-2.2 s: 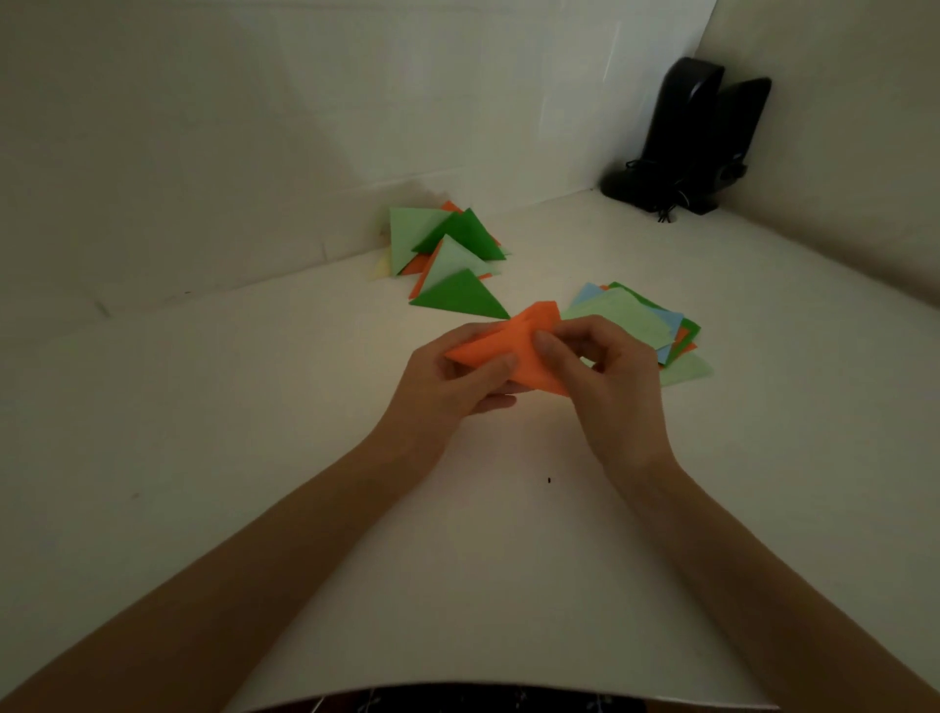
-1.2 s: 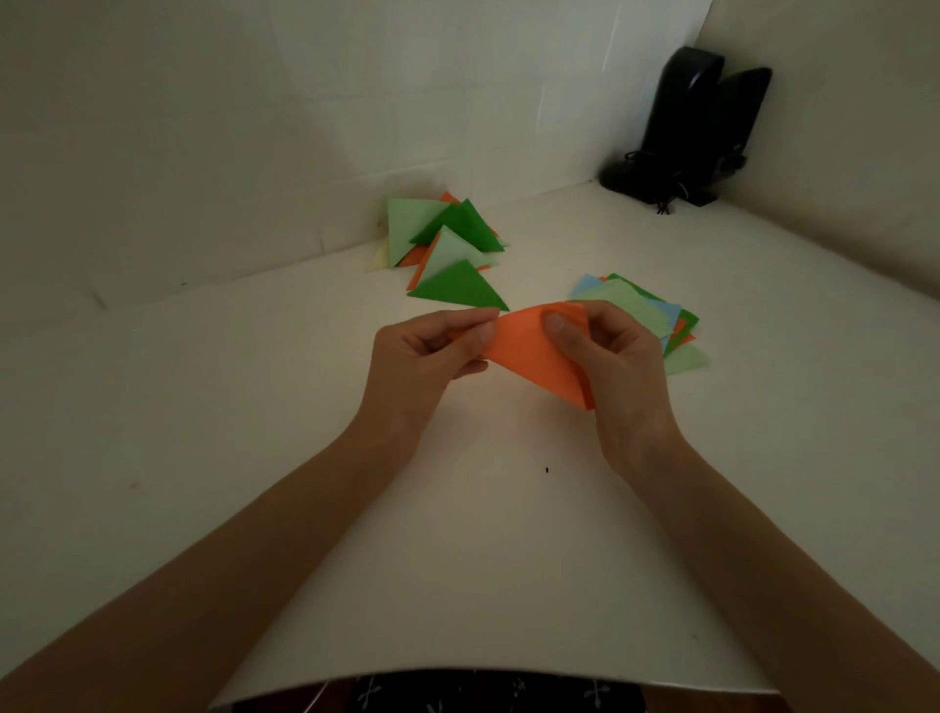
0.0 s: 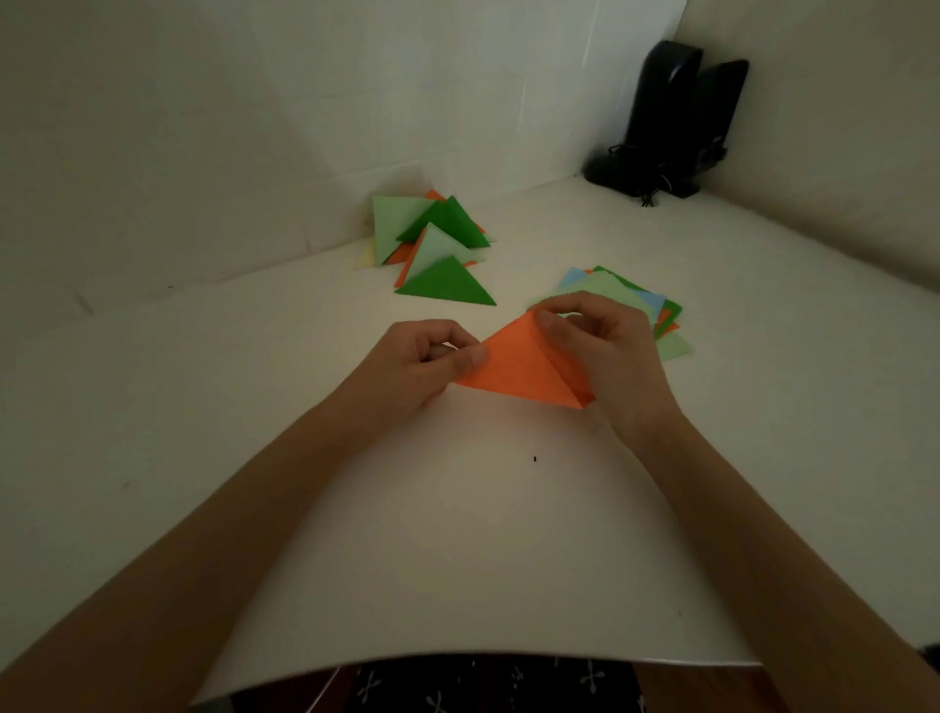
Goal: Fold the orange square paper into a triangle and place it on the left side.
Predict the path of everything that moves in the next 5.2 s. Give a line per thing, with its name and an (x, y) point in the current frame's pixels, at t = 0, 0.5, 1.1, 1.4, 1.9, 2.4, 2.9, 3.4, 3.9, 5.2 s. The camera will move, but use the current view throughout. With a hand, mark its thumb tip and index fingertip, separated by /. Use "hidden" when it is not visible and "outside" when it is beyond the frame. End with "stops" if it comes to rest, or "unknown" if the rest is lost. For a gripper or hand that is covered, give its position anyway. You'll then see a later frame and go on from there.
orange paper sheet: (529, 363) (521, 290) (515, 305) (535, 284) (448, 291) (486, 280) (492, 282) (496, 284) (505, 317) (524, 298)
left hand: (481, 349)/(481, 366) (478, 318)/(475, 333) (471, 323)/(469, 338) (420, 297)/(431, 312) (439, 314)/(459, 330) (475, 334)/(485, 324) (495, 343)/(499, 337) (482, 343)/(486, 337) (464, 351)/(454, 358) (485, 338)/(483, 341)
right hand: (539, 313)/(533, 312) (483, 345)/(484, 361) (551, 309)/(548, 324) (566, 309)/(580, 309) (516, 365)/(495, 303) (502, 339)/(502, 331) (506, 338)/(516, 323) (505, 345)/(526, 317) (512, 373)/(492, 337) (543, 299)/(561, 282)

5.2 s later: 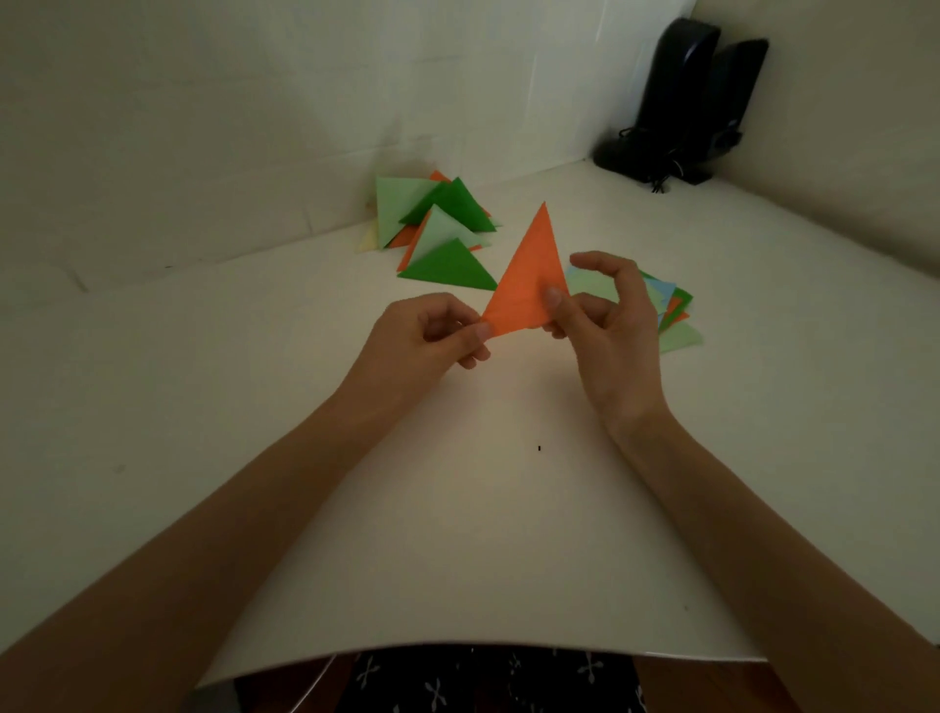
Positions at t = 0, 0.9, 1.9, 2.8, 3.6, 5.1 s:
orange paper sheet: (532, 282) (551, 309) (497, 290) (516, 282) (519, 286) (524, 358)
left hand: (491, 323)/(488, 327) (500, 345)/(494, 356) (435, 288)/(449, 307) (478, 313)/(477, 311) (487, 311)/(492, 320) (496, 406)/(474, 390)
right hand: (551, 284)/(570, 266) (564, 275)/(557, 313) (524, 337)/(548, 248) (547, 305)/(549, 298) (529, 303)/(539, 304) (609, 345)/(625, 314)

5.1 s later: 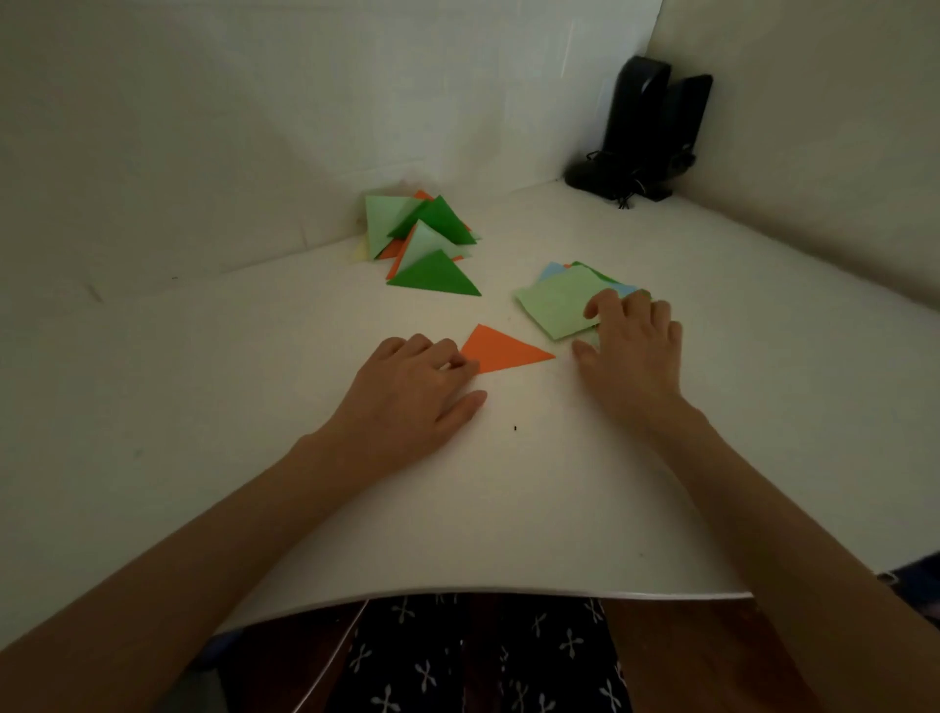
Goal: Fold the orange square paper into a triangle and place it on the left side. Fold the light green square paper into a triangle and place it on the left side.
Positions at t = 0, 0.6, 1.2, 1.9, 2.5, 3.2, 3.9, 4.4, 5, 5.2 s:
orange paper sheet: (499, 350) (484, 353) (480, 350) (441, 255) (433, 248) stops
light green paper sheet: (568, 300) (568, 300) (568, 300) (567, 284) (559, 287) (442, 298) (462, 284) (463, 275) (487, 311) (497, 327)
left hand: (476, 393)/(457, 383) (441, 405)/(429, 394) (449, 413)/(443, 396) (433, 301)/(411, 295) (468, 348)/(465, 334) (426, 309)/(461, 299) (472, 316)/(472, 285) (440, 297)/(454, 281) (454, 320)/(458, 317) (466, 336)/(469, 329)
right hand: (577, 341)/(590, 313) (499, 359)/(506, 367) (479, 322)/(524, 292) (548, 310)/(560, 305) (538, 309)/(553, 312) (453, 352)/(448, 332) (487, 306)/(493, 328) (489, 297)/(507, 286) (492, 324)/(492, 301) (489, 319)/(485, 327)

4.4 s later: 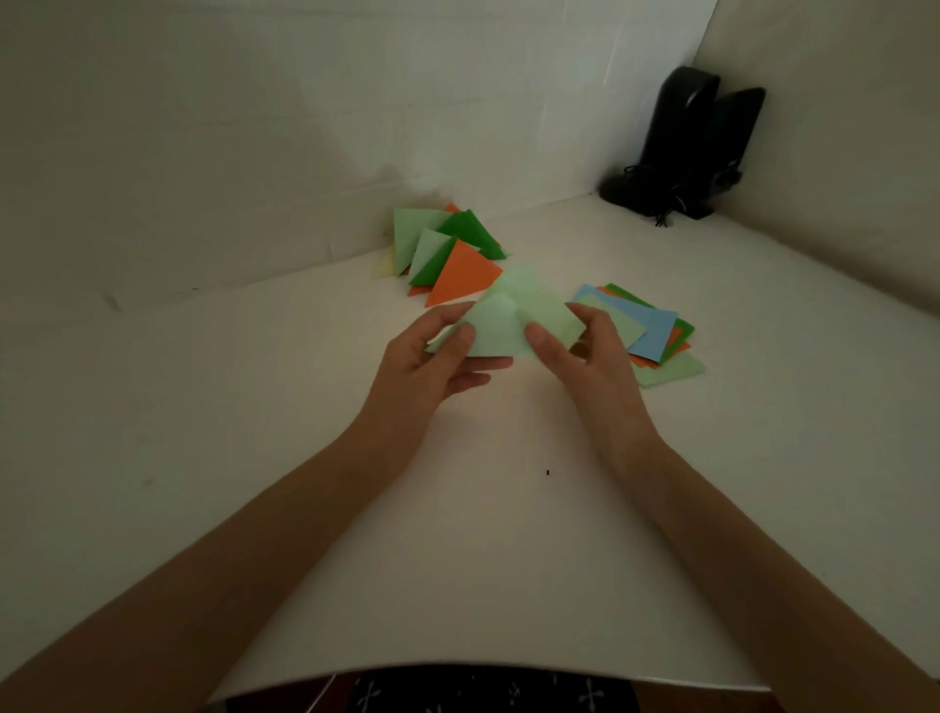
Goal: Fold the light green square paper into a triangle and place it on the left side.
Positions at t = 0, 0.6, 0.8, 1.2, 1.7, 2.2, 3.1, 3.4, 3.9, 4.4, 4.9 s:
light green paper sheet: (510, 318) (536, 362) (548, 383) (547, 381) (540, 395) (516, 331) (523, 355) (541, 320) (479, 331) (510, 308) (514, 319)
left hand: (473, 326)/(490, 310) (486, 351)/(492, 349) (499, 369)/(503, 363) (496, 378)/(503, 354) (493, 350)/(495, 363) (463, 320)/(469, 350) (478, 329)/(469, 359) (486, 335)/(499, 347) (460, 325)/(474, 346) (491, 355)/(499, 346) (494, 365)/(498, 361)
right hand: (525, 327)/(544, 314) (528, 357)/(528, 330) (527, 354)/(520, 359) (538, 338)/(541, 354) (518, 356)/(523, 371) (480, 368)/(483, 392) (530, 376)/(534, 368) (534, 341)/(530, 334) (498, 387)/(486, 365) (514, 353)/(516, 355) (513, 361)/(532, 340)

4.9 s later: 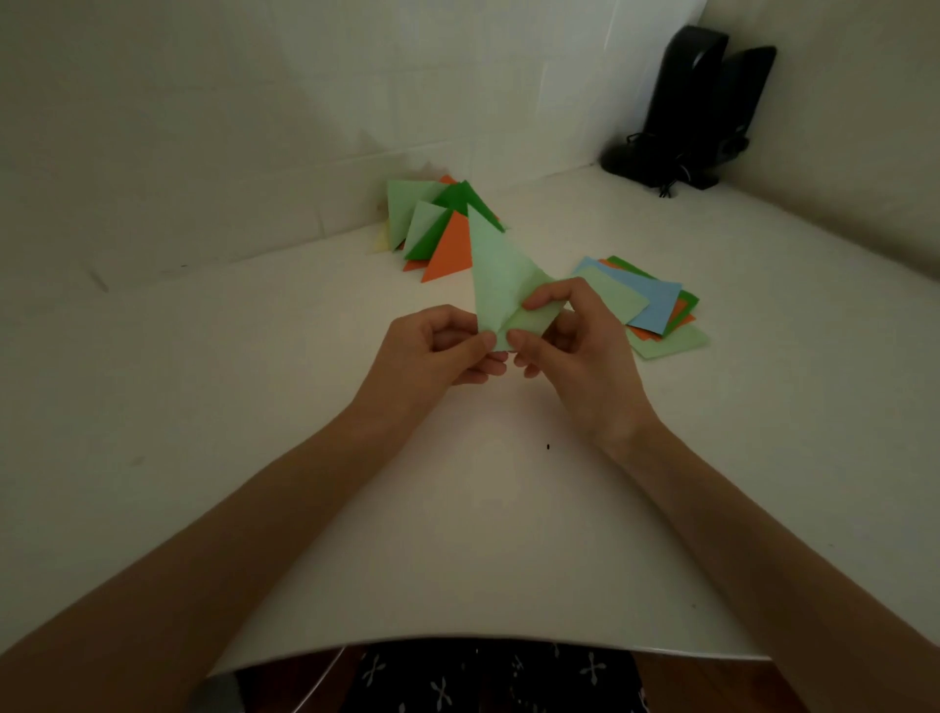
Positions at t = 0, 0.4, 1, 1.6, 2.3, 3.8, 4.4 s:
light green paper sheet: (510, 284) (511, 286) (530, 298) (526, 291) (539, 318) (553, 370) (526, 339)
left hand: (491, 338)/(496, 334) (483, 334)/(487, 337) (486, 320)/(500, 343) (486, 330)/(496, 343) (489, 327)/(496, 355) (502, 380)/(521, 343) (482, 327)/(490, 355)
right hand: (511, 334)/(530, 311) (511, 349)/(515, 316) (519, 317)/(527, 326) (526, 306)/(537, 292) (540, 307)/(557, 336) (566, 306)/(561, 304) (550, 297)/(545, 308)

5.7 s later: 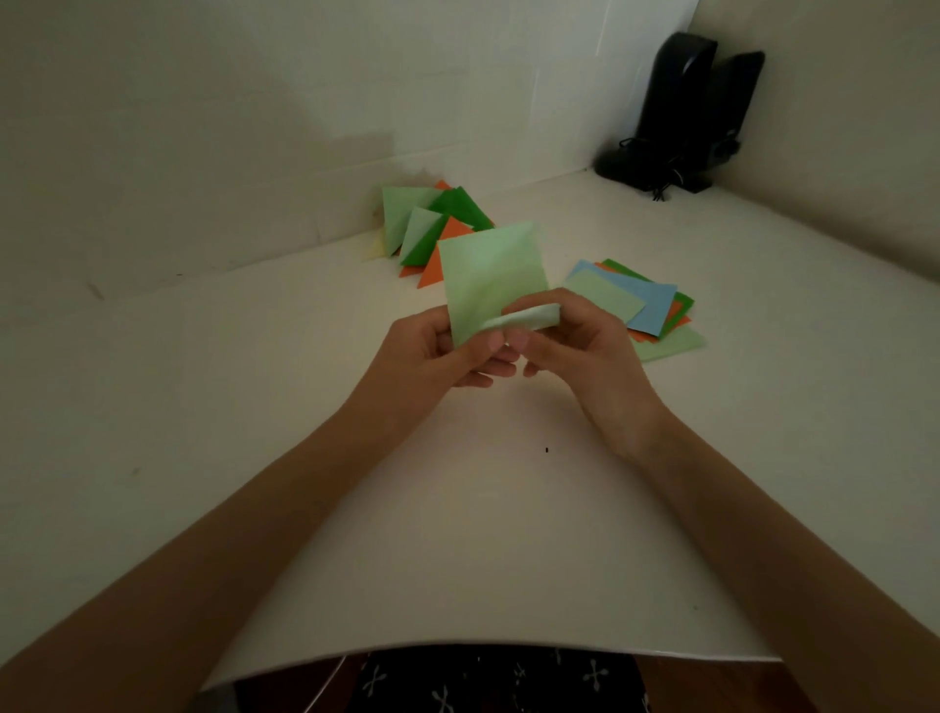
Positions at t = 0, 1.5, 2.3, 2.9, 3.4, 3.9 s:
light green paper sheet: (495, 279) (492, 309) (505, 317) (515, 333) (473, 304) (532, 298)
left hand: (500, 335)/(508, 324) (470, 328)/(483, 323) (466, 326)/(473, 296) (486, 357)/(488, 344) (447, 330)/(439, 319) (436, 319)/(427, 308)
right hand: (506, 333)/(509, 320) (513, 333)/(506, 322) (533, 315)/(546, 296) (495, 356)/(503, 336) (577, 288)/(581, 277) (549, 308)/(552, 310)

